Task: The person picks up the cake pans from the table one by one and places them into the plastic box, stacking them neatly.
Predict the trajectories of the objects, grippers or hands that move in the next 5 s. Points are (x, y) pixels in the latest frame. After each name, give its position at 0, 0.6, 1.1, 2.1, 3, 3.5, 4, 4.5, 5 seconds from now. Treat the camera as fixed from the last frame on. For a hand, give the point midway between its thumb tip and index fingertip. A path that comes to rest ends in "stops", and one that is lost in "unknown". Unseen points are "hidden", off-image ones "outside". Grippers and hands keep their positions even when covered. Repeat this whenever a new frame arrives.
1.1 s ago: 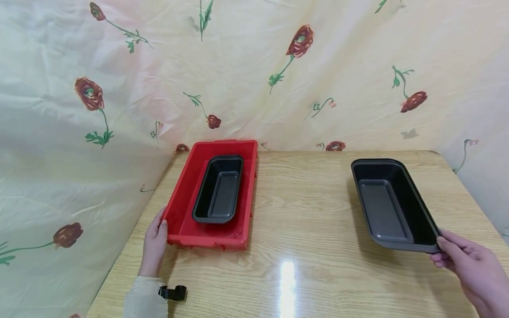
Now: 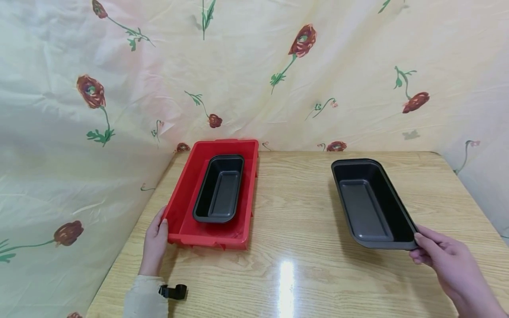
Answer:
black rectangular cake pan: (371, 203) (361, 200) (351, 198) (333, 194) (321, 191) (311, 189) (302, 188) (293, 185) (285, 183)
right hand: (423, 233) (411, 227) (399, 224) (380, 218) (367, 214) (355, 208) (347, 208) (337, 206) (328, 202)

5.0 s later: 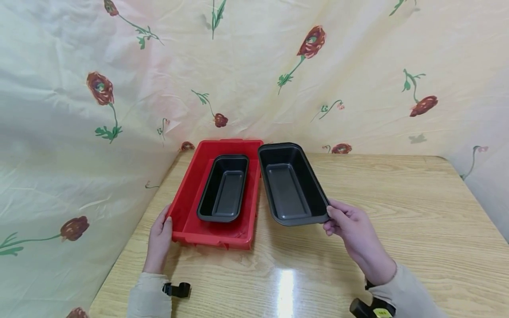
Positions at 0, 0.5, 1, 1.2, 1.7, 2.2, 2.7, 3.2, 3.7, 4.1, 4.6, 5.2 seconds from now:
black rectangular cake pan: (291, 184) (283, 183) (276, 182) (275, 182) (268, 182) (259, 182) (250, 183) (240, 184) (233, 184) (229, 185) stops
right hand: (334, 204) (325, 202) (319, 201) (317, 201) (309, 200) (300, 199) (291, 199) (276, 201) (266, 202) (259, 201) (255, 200) (252, 198)

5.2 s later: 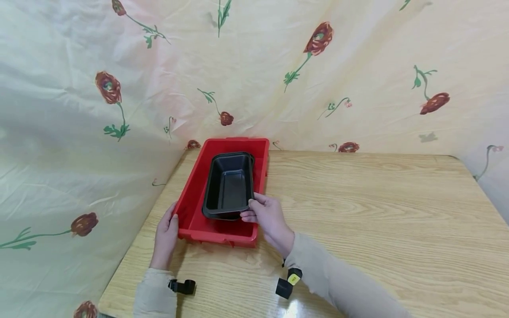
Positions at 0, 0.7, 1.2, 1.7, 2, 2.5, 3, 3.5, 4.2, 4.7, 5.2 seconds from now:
right hand: (257, 196) (250, 197) (248, 200) (249, 202) (251, 205) (252, 206) (254, 207) (260, 211) (278, 213) (295, 217) unknown

